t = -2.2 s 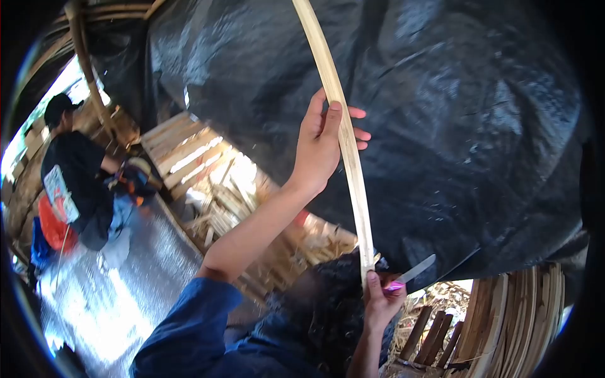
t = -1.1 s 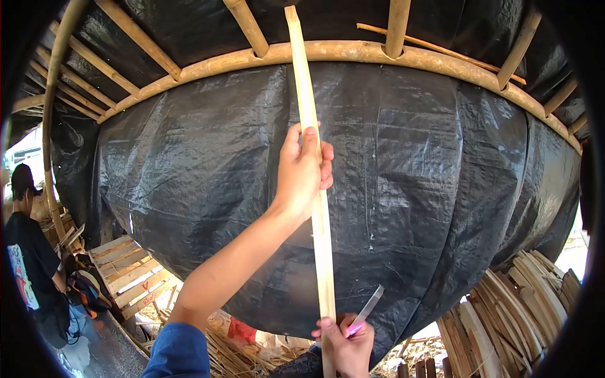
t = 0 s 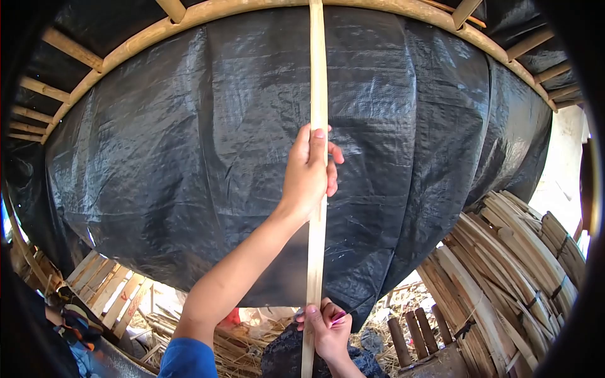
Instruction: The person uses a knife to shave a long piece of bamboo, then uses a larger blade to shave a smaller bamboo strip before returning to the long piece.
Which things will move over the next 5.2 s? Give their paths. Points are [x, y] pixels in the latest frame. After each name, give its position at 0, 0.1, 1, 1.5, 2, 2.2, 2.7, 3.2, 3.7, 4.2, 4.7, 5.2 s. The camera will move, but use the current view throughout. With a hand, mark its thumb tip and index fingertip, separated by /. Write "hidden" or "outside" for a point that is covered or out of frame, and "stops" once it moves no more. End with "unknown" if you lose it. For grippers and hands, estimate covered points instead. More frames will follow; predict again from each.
long bamboo strip: [319, 175] [317, 177] [320, 235] [319, 257] [325, 270] [325, 273] [326, 278] [317, 286] [317, 286] [317, 286] [325, 297] [329, 304]
knife with pink handle: [337, 320] [335, 316] [321, 289] [321, 322] [314, 334] [320, 334] [314, 329] [319, 327] [316, 331] [316, 336] [318, 339] [325, 333]
left hand: [321, 129]/[333, 132] [319, 136]/[329, 138] [312, 290]/[326, 299] [304, 316]/[313, 315] [312, 330]/[319, 332] [309, 332]/[322, 335] [309, 345]/[317, 353] [286, 327]/[280, 312] [291, 328]/[289, 327] [294, 334]/[284, 316] [309, 362]/[316, 371] [311, 362]/[317, 372]
right hand: [311, 305]/[326, 324] [307, 302]/[324, 320] [324, 298]/[335, 292] [325, 328]/[339, 320] [319, 338]/[341, 326] [323, 338]/[344, 328] [328, 335]/[337, 327] [330, 332]/[343, 326] [325, 335]/[343, 332] [326, 339]/[336, 335] [325, 341]/[336, 345] [328, 338]/[347, 342]

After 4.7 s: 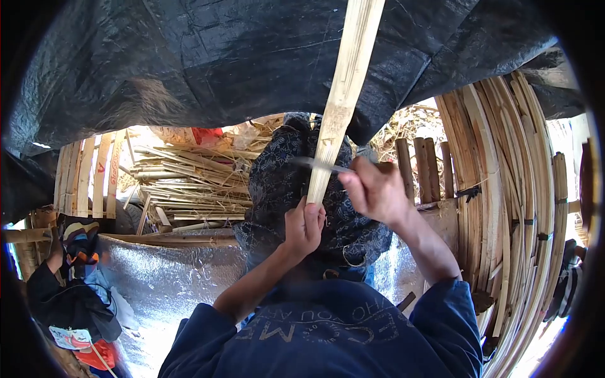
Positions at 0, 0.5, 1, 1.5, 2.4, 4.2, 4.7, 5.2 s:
long bamboo strip: [344, 94] [349, 108] [340, 103] [347, 101] [352, 100] hidden hidden hidden
knife with pink handle: [331, 167] [345, 161] [328, 175] [322, 181] [320, 190] hidden [354, 249] [342, 210]
right hand: [342, 174]/[358, 181] [351, 171]/[376, 180] [334, 182]/[354, 188] [334, 186]/[354, 191] [337, 195]/[352, 199] [315, 230]/[315, 231] [334, 239]/[332, 237] [303, 222]/[310, 219]

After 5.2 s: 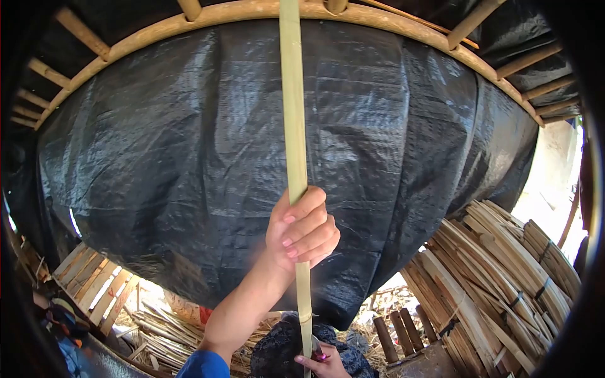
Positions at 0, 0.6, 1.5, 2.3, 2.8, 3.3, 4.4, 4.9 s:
long bamboo strip: [297, 165] [303, 207] [307, 212] [311, 216] [313, 217] [312, 244] [311, 251] [303, 242]
knife with pink handle: [318, 350] [314, 335] [296, 223] [318, 185] [319, 203] [301, 279] [339, 226] [316, 245]
left hand: [296, 169]/[287, 214] [299, 172]/[323, 177] [305, 284]/[316, 290] [306, 288]/[316, 297] [307, 290]/[316, 297] [305, 321]/[315, 329] [304, 325]/[313, 337] [302, 325]/[311, 337]
right hand: [294, 356]/[299, 356] [295, 342]/[305, 347] [311, 209]/[326, 215] [321, 205]/[333, 217] [332, 212]/[344, 221] [315, 273]/[325, 272] [341, 240]/[339, 239] [321, 253]/[327, 260]

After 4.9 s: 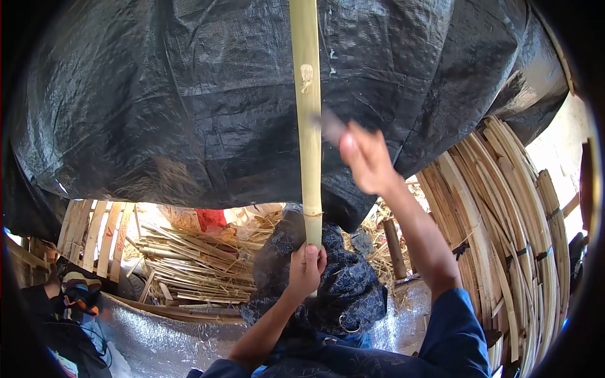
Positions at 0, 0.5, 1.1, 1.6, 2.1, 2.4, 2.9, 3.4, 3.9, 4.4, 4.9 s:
long bamboo strip: [309, 123] [330, 128] [327, 124] [322, 118] [327, 121] [328, 117] [325, 120] [326, 132] [332, 153] [336, 147] [342, 160]
knife with pink handle: [333, 128] [325, 85] [347, 65] [359, 95] [339, 77] [335, 177] [332, 189] [328, 198] [338, 198] [333, 210] [334, 211]
left hand: [311, 243]/[322, 256] [320, 240]/[329, 254] [319, 243]/[329, 258] [317, 247]/[327, 262] [318, 242]/[328, 258] [320, 241]/[329, 256] [316, 240]/[327, 257] [318, 240]/[328, 257] [333, 5]/[347, 20] [342, 19]/[352, 51] [355, 28]/[363, 56]
right hand: [342, 140]/[349, 151] [342, 101]/[350, 114] [358, 72]/[361, 95] [374, 86]/[366, 114] [353, 77]/[348, 95] [348, 155]/[360, 166] [343, 172]/[357, 179] [338, 181]/[351, 188] [343, 191]/[358, 195] [349, 189]/[356, 196] [348, 201]/[358, 207]

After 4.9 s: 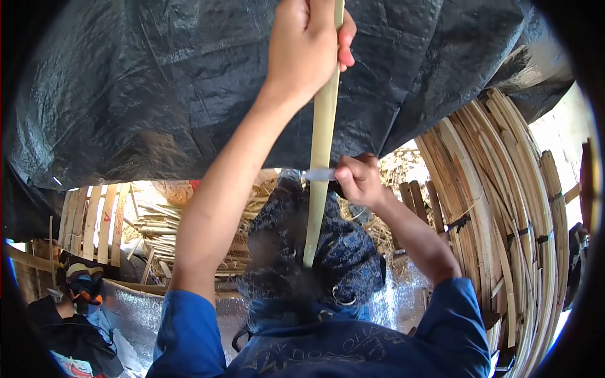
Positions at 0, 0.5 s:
right hand: [338, 164]/[351, 170] [327, 179]/[347, 176]

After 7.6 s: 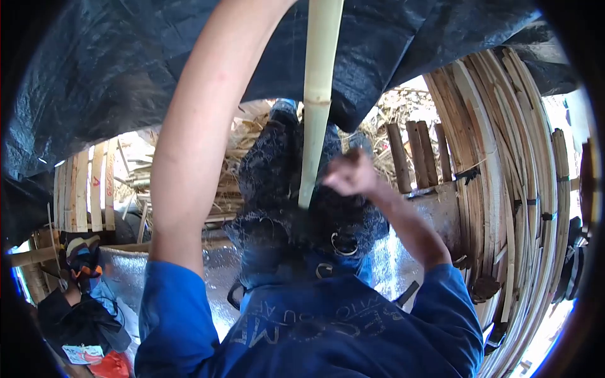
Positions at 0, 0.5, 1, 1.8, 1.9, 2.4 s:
long bamboo strip: hidden hidden [320, 72] [329, 29] [329, 27] [329, 40]
knife with pink handle: hidden hidden [322, 183] [388, 67] [387, 70] [360, 134]

